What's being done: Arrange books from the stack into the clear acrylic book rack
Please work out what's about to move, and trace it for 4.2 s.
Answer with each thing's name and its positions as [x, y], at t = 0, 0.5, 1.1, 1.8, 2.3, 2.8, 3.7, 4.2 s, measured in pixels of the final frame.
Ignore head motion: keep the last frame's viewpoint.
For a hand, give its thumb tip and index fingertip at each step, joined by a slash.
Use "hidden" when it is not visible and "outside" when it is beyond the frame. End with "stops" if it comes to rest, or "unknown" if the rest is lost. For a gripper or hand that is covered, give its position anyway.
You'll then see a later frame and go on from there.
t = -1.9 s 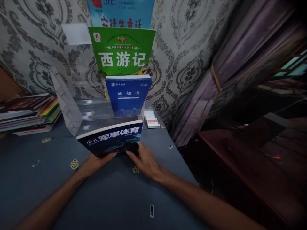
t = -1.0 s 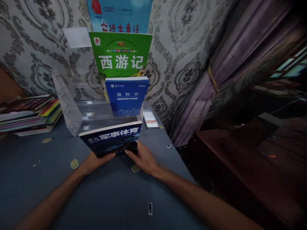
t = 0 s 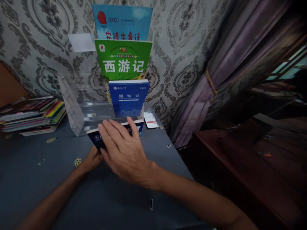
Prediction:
dark blue military book with tank cover: [116, 135] [115, 137] [114, 136] [115, 137] [118, 135] [114, 146] [112, 146] [112, 148]
right hand: [104, 145]/[96, 127] [129, 144]/[139, 121] [130, 155]/[136, 135] [132, 148]/[130, 145] [137, 140]/[136, 136] [136, 143]/[139, 128] [135, 144]/[135, 145] [136, 146]/[142, 126]

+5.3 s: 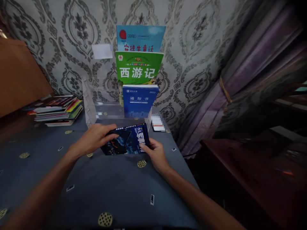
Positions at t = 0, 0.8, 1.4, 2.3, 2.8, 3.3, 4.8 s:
dark blue military book with tank cover: [126, 141] [134, 134] [134, 134] [139, 116] [139, 96] [139, 99] [138, 117]
left hand: [119, 134]/[115, 137] [124, 137]/[126, 132] [123, 138]/[127, 134] [129, 121]/[127, 124] [129, 104]/[127, 105] [128, 106]/[125, 109] [128, 122]/[122, 126]
right hand: [140, 144]/[139, 142] [139, 144]/[137, 141] [140, 144]/[138, 139] [147, 127]/[147, 124] [147, 107]/[148, 104] [148, 109]/[147, 105] [148, 125]/[147, 121]

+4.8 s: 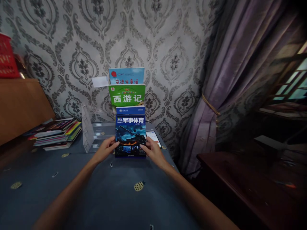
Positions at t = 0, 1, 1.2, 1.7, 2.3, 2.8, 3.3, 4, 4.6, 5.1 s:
dark blue military book with tank cover: [130, 136] [130, 113] [130, 114] [132, 113] [133, 120] [131, 122] stops
left hand: [121, 141]/[116, 145] [120, 122]/[120, 122] [119, 122]/[116, 126] [119, 121]/[119, 124] [120, 127]/[119, 124] [120, 126]/[116, 126] stops
right hand: [139, 144]/[139, 139] [139, 122]/[139, 120] [139, 122]/[139, 120] [140, 120]/[142, 121] [142, 124]/[143, 122] [142, 125]/[140, 121] [143, 125]/[140, 122] [143, 125]/[141, 121] [144, 124]/[141, 118] [143, 123]/[141, 118]

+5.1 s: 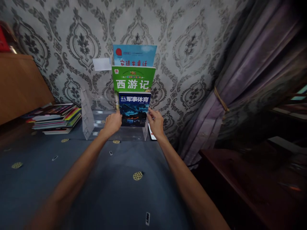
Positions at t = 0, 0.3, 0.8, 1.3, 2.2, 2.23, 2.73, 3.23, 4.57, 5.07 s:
pink and black book with purple burst cover: [55, 110] [55, 110] [55, 110] [55, 110] [50, 111] [51, 110] [49, 112] [47, 129] [50, 138] [54, 146]
left hand: [120, 116]/[118, 114] [119, 115]/[119, 115] [119, 116]/[119, 115] [119, 116]/[119, 116] [65, 114]/[58, 107] [65, 114]/[59, 109] [61, 117]/[59, 118] [61, 143]/[63, 132] [52, 131]/[54, 126] [52, 145]/[54, 138]
right hand: [148, 113]/[146, 108] [147, 114]/[146, 108] [147, 113]/[148, 108] [147, 115]/[147, 111] [140, 145]/[138, 140] [139, 147]/[137, 142] [136, 151]/[133, 150] [136, 151]/[133, 152] stops

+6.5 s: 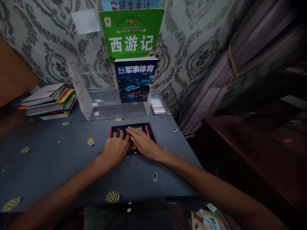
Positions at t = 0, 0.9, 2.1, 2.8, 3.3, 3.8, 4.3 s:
pink and black book with purple burst cover: [133, 138] [133, 139] [131, 158] [135, 153] [139, 148] stops
left hand: [128, 142]/[129, 134] [125, 140]/[120, 130] [120, 148]/[126, 137] [125, 149]/[130, 134] [132, 139]/[131, 130] stops
right hand: [131, 138]/[123, 131] [140, 129]/[143, 121] [130, 143]/[123, 134] [134, 136]/[133, 128] [136, 136]/[127, 126] [130, 135]/[122, 126] [139, 132]/[135, 126]

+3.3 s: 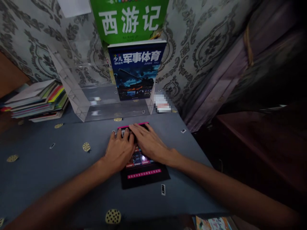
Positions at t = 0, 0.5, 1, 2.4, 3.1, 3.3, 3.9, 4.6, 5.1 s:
pink and black book with purple burst cover: [141, 154] [142, 155] [142, 155] [139, 152] [137, 155] [134, 159] [130, 161] [134, 135] [138, 144]
left hand: [133, 143]/[132, 133] [132, 143]/[131, 135] [133, 142]/[132, 133] [129, 137]/[131, 131] [120, 127]/[122, 126] [119, 127]/[120, 125] [118, 132]/[124, 130] [114, 146]/[124, 144] [122, 131]/[118, 136]
right hand: [137, 140]/[128, 128] [131, 138]/[121, 128] [142, 134]/[137, 127] [152, 200]/[138, 182] [151, 178]/[145, 157] [147, 189]/[141, 157] [152, 171]/[139, 157] [153, 111]/[152, 105] [143, 121]/[144, 114]

